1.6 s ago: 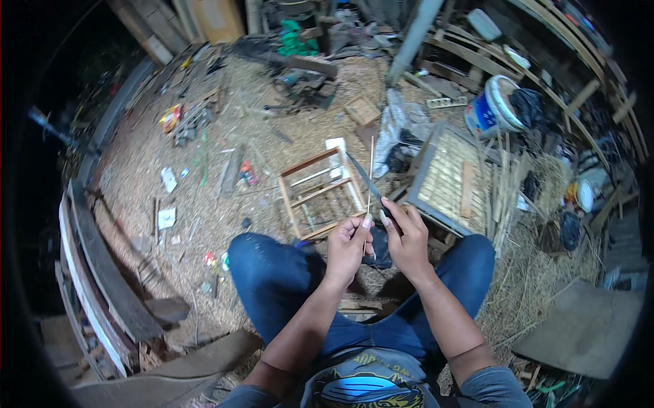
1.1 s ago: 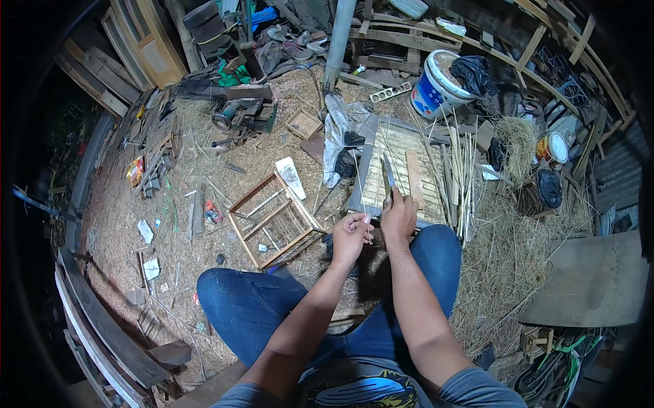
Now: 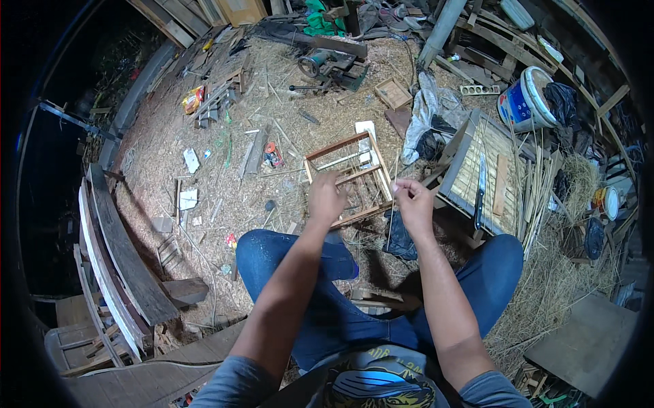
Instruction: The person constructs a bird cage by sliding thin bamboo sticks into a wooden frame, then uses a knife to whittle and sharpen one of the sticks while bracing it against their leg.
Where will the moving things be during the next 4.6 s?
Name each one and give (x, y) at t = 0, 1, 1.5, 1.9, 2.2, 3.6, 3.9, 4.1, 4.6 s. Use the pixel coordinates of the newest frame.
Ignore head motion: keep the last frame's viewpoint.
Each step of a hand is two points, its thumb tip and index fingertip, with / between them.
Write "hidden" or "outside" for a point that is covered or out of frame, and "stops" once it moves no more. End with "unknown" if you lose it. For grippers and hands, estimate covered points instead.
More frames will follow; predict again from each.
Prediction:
wooden bird cage frame: (348, 182) (374, 230) (378, 232) (377, 232) (378, 232) (383, 233) stops
thin bamboo stick: (393, 199) (403, 256) (404, 257) (401, 255) stops
left hand: (350, 185)/(343, 179) (368, 204)/(363, 204) (375, 206)/(367, 210) (374, 205)/(367, 209) (376, 206)/(369, 210) (380, 212)/(374, 213) stops
right hand: (395, 186)/(395, 185) (393, 225)/(395, 228) (395, 226)/(395, 231) (393, 225)/(394, 229) (393, 227)/(394, 231) (392, 226)/(399, 221) (393, 232)/(401, 228) stops

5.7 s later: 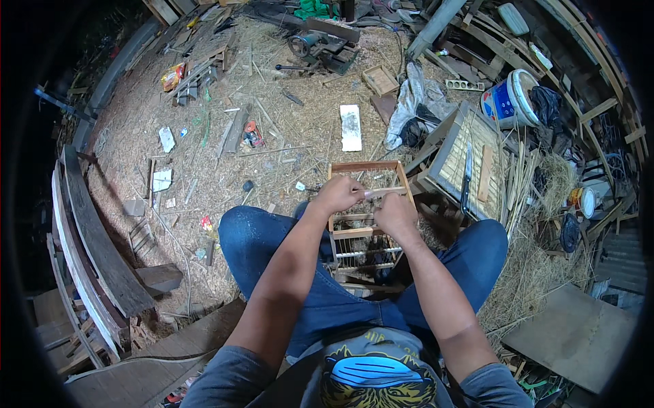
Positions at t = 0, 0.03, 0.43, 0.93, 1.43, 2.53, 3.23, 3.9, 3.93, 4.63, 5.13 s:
wooden bird cage frame: (368, 214) (368, 214) (368, 215) (366, 211) (345, 163) (360, 175) (344, 143) (359, 168) (358, 169) (369, 175) (370, 175)
thin bamboo stick: (387, 235) (387, 235) (384, 234) (387, 237) (377, 169) (387, 178) (393, 157) (389, 172) (389, 172) (394, 182) (392, 184)
left hand: (368, 194)/(358, 195) (368, 194)/(358, 195) (367, 194)/(359, 195) (367, 195)/(361, 193) (343, 162)/(339, 160) (359, 182)/(358, 179) (380, 190)/(360, 154) (368, 191)/(356, 164) (369, 192)/(357, 166) (379, 201)/(367, 173) (377, 203)/(370, 175)
right hand: (381, 211)/(386, 210) (381, 211)/(386, 210) (377, 215)/(390, 217) (383, 226)/(390, 226) (391, 182)/(393, 178) (401, 183)/(398, 186) (417, 163)/(410, 167) (408, 171)/(411, 173) (405, 174)/(411, 174) (404, 199)/(403, 186) (403, 204)/(402, 205)

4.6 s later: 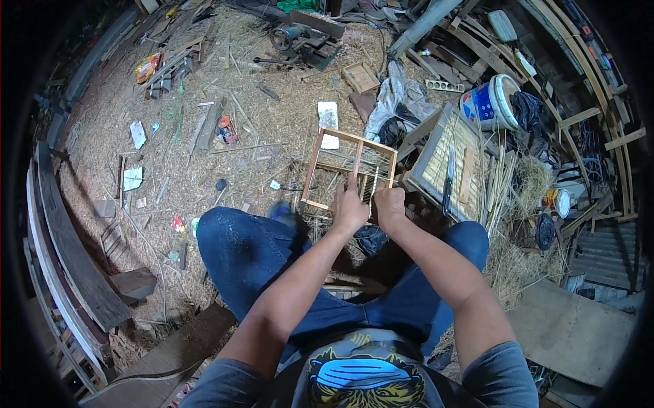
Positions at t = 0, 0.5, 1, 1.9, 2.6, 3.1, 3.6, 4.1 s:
left hand: (358, 203)/(346, 174) (356, 205)/(349, 175) (356, 207)/(347, 177) (348, 196)/(346, 183) (346, 195)/(341, 180) stops
right hand: (383, 200)/(381, 187) (382, 205)/(382, 206) (376, 204)/(376, 205) (396, 183)/(394, 183) (383, 186)/(381, 187) (381, 186)/(380, 187) (383, 186)/(381, 189) (384, 190)/(382, 194)

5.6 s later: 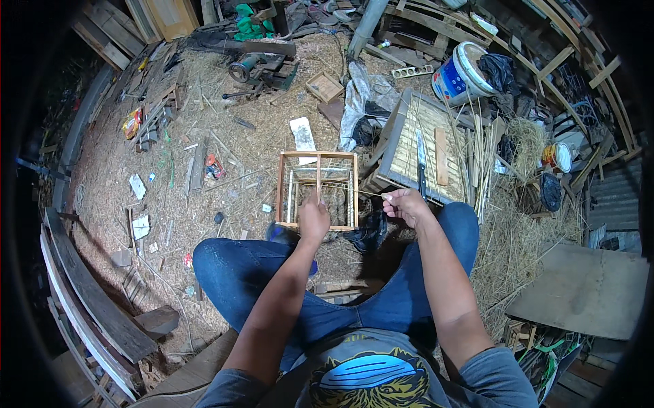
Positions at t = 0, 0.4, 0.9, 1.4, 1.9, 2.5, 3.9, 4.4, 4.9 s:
black-handled knife: (421, 164) (421, 164) (421, 164) (421, 164) (421, 164) (419, 162) (394, 172) stops
thin bamboo stick: (359, 191) (360, 189) (357, 189) (386, 189) (390, 198) (393, 196) (387, 175) stops
left hand: (321, 203)/(317, 190) (321, 202)/(316, 189) (323, 201)/(314, 183) (325, 191)/(318, 176) (391, 200)/(389, 197) (395, 196)/(395, 194) (388, 177)/(378, 177) stops
right hand: (385, 195)/(385, 197) (387, 193)/(385, 194) (383, 187)/(381, 196) (415, 183)/(416, 190) (397, 188)/(400, 191) (416, 182)/(424, 180) (399, 187)/(392, 196) stops

